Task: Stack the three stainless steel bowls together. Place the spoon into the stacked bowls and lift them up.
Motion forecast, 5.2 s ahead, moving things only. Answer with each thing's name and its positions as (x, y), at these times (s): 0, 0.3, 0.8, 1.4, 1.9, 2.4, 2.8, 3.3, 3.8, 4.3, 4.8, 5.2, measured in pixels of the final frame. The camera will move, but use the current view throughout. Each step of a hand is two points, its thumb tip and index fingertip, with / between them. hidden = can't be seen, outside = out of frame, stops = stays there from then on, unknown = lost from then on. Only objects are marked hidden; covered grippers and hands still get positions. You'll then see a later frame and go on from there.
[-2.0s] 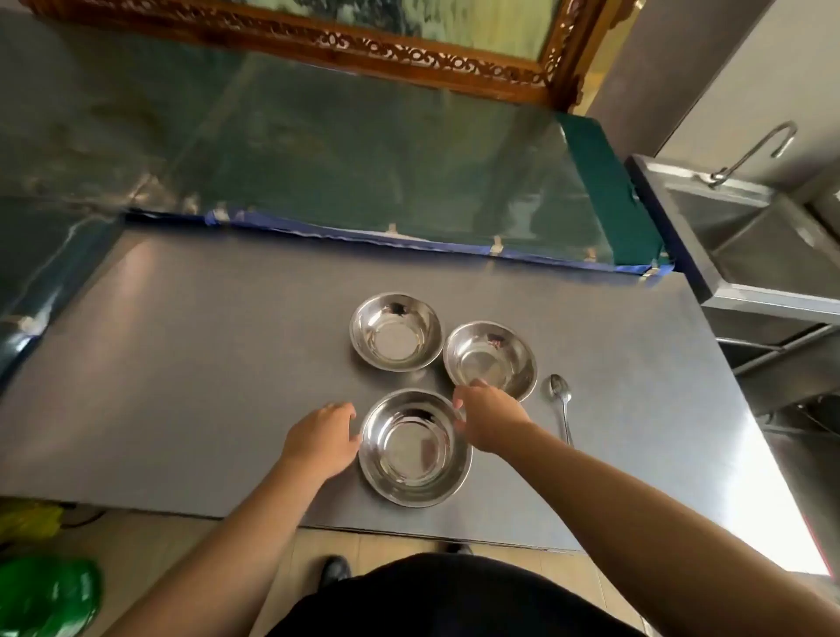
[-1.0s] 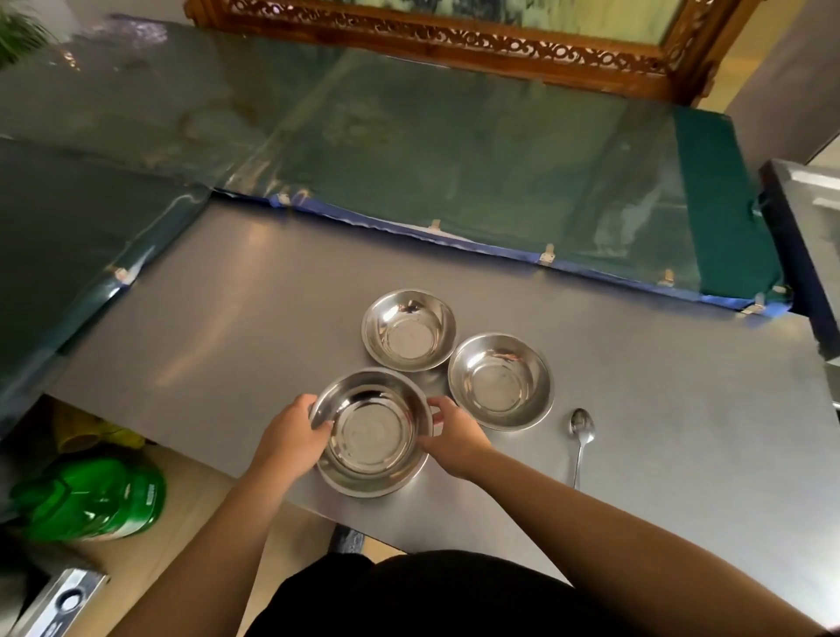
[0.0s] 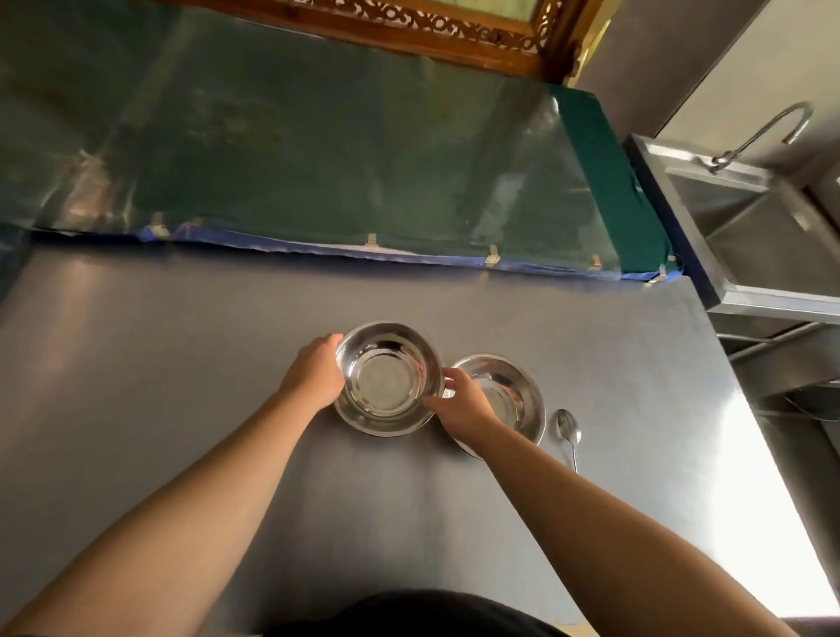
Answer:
stainless steel bowl: (387, 378) (381, 391) (376, 409) (385, 437) (395, 449) (426, 450) hidden hidden hidden hidden hidden hidden
stainless steel bowl: (500, 401) (500, 401) (490, 408) (500, 402) (469, 412) (436, 444) (430, 446) (426, 445) (425, 444) (438, 443) (498, 470) (507, 474)
metal spoon: (571, 440) (571, 440) (571, 440) (571, 440) (571, 440) (571, 440) (571, 440) (571, 440) (570, 458) (547, 450) (529, 461) (520, 484)
left hand: (331, 366)/(342, 343) (325, 383)/(335, 359) (319, 420)/(318, 384) (332, 461)/(326, 428) (369, 461)/(355, 438) (376, 462)/(372, 456) (384, 488)/(373, 465) (388, 492)/(368, 461) (392, 487)/(368, 472) (415, 492)/(399, 471) (475, 508)/(446, 468) (474, 506)/(458, 464)
right hand: (423, 399)/(440, 371) (415, 407)/(431, 374) (523, 419)/(542, 401) (530, 441)/(542, 422) (510, 451)/(517, 427) (482, 471)/(483, 445) (480, 466)/(479, 447) (558, 467)/(560, 447) (585, 473)/(580, 470) (561, 463)/(557, 462) (559, 480)/(555, 473) (551, 496)/(539, 482)

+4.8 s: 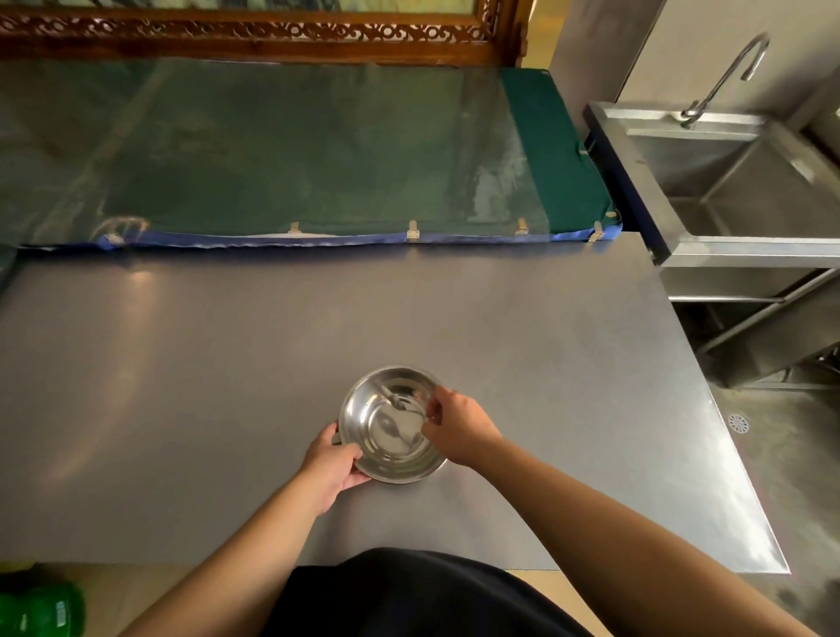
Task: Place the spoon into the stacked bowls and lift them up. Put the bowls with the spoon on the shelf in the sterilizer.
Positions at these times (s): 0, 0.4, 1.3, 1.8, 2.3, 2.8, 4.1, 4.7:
stainless steel bowl: (394, 424) (401, 427) (395, 427) (421, 425) (653, 519) outside hidden hidden
metal spoon: (415, 411) (396, 437) (333, 423) (388, 445) outside hidden hidden hidden
left hand: (359, 456)/(344, 424) (359, 454)/(355, 419) (362, 413)/(359, 407) (388, 398)/(390, 381) (616, 479)/(610, 438) outside unknown
right hand: (433, 424)/(430, 418) (433, 443)/(429, 432) (426, 445)/(465, 419) (458, 456)/(483, 441) (729, 581)/(749, 560) outside unknown

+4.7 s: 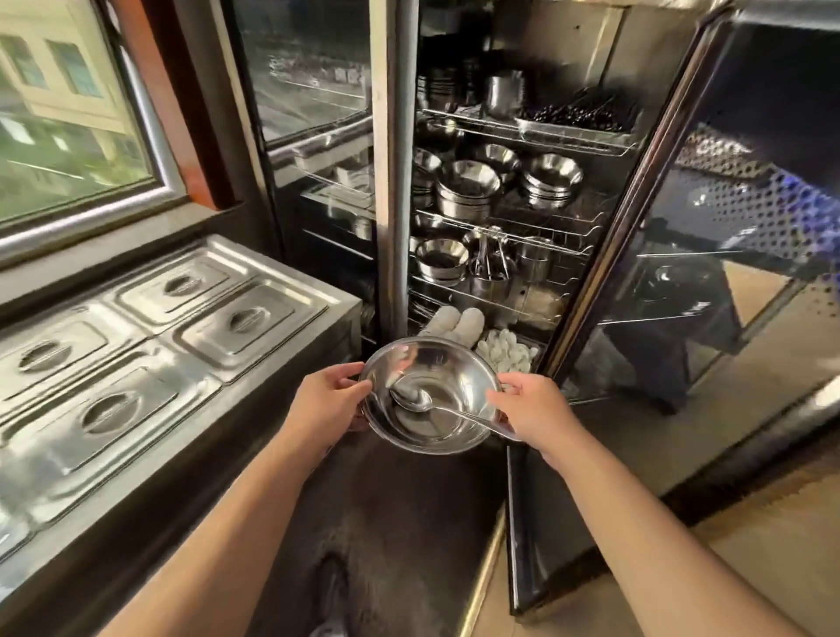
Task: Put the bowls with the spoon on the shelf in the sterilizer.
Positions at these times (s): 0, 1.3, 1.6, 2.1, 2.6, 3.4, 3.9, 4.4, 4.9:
stainless steel bowl: (429, 395) (542, 222) (545, 226) (552, 228) stops
metal spoon: (449, 410) (546, 226) (548, 232) (553, 236) (552, 223) (532, 218) (506, 263) (496, 273) (491, 273)
left hand: (372, 385)/(373, 372) (514, 202)/(509, 201) (520, 210)/(515, 208) (529, 216)/(524, 210) (519, 228)/(518, 214) (476, 246)/(493, 230) (480, 241)/(495, 229) (480, 246)/(494, 230) (482, 249)/(491, 232)
right hand: (494, 397)/(482, 392) (567, 219)/(575, 220) (566, 224)/(578, 226) (572, 231)/(596, 227) (558, 224)/(570, 215) (542, 220)/(539, 224) (517, 268)/(510, 274) (501, 276)/(495, 279) (499, 276)/(495, 276)

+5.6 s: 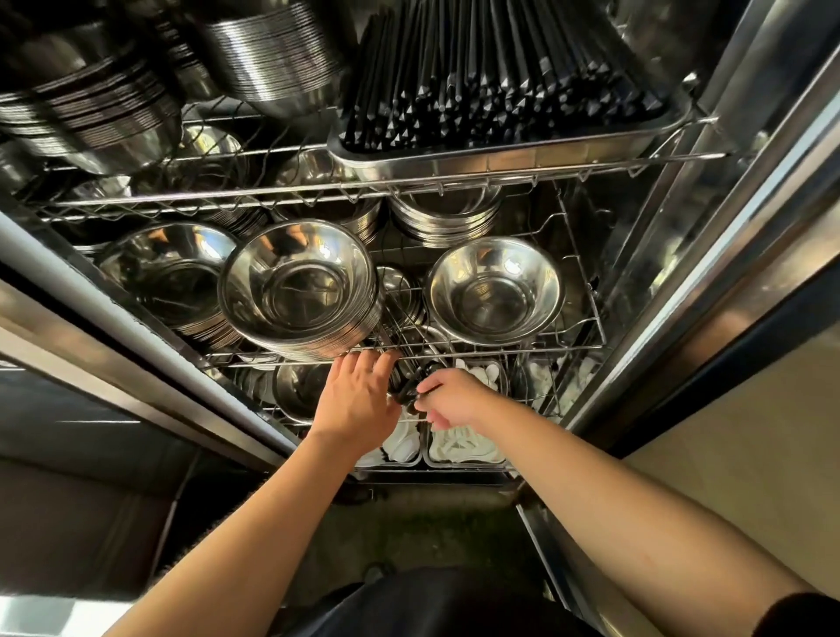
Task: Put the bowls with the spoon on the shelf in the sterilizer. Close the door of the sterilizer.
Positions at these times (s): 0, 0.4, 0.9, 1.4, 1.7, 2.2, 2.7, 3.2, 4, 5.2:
stainless steel bowl: (493, 290) (493, 290) (491, 290) (461, 297) (455, 298) stops
glass sterilizer door with steel frame: (755, 453) (755, 453) (755, 453) (755, 453) (755, 453) (755, 453) (755, 453) (755, 453) outside hidden
left hand: (397, 400)/(391, 350) (437, 363)/(415, 334) (476, 336)/(446, 289) (447, 349)/(413, 299) (446, 351)/(410, 303) (435, 349)/(433, 325) (424, 361)/(412, 334) (426, 454)/(415, 401) unknown
right hand: (420, 406)/(419, 395) (478, 341)/(476, 326) (479, 347)/(542, 273) (456, 357)/(504, 279) (451, 351)/(490, 283) (472, 312)/(505, 281) (483, 320)/(496, 289) (523, 484)/(527, 429) unknown

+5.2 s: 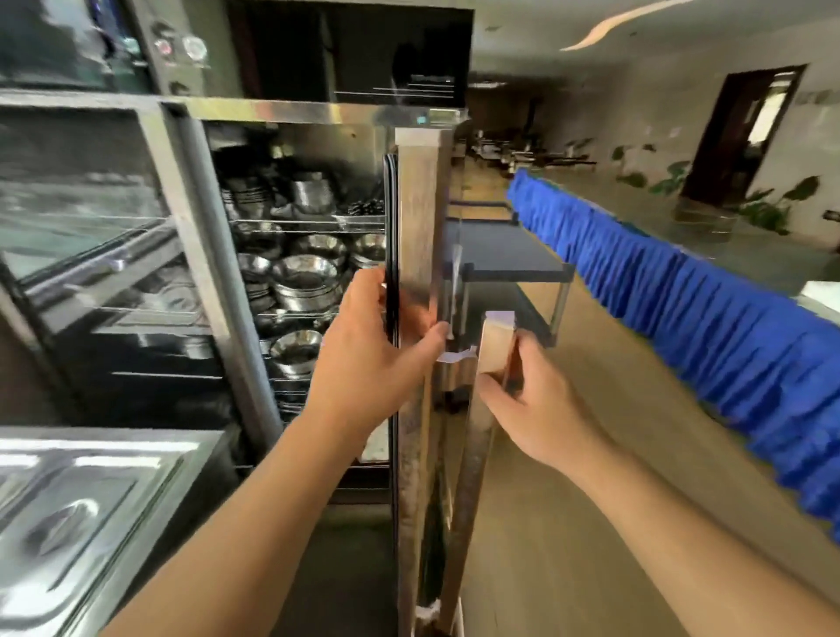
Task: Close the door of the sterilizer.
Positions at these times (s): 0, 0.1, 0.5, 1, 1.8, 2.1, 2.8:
glass sterilizer door with steel frame: (427, 387) (414, 383) (360, 321) (349, 290) (347, 274) (345, 268) (345, 260)
left hand: (445, 327)/(412, 293) (394, 319)/(368, 291) (244, 282)/(216, 247) (180, 270)/(159, 249) (196, 240)/(173, 216) (202, 246)/(177, 222) (200, 267)/(179, 226)
right hand: (477, 375)/(485, 335) (433, 373)/(445, 331) (275, 351)/(298, 333) (179, 306)/(212, 310) (186, 273)/(196, 279) (197, 265)/(201, 269) (204, 256)/(207, 265)

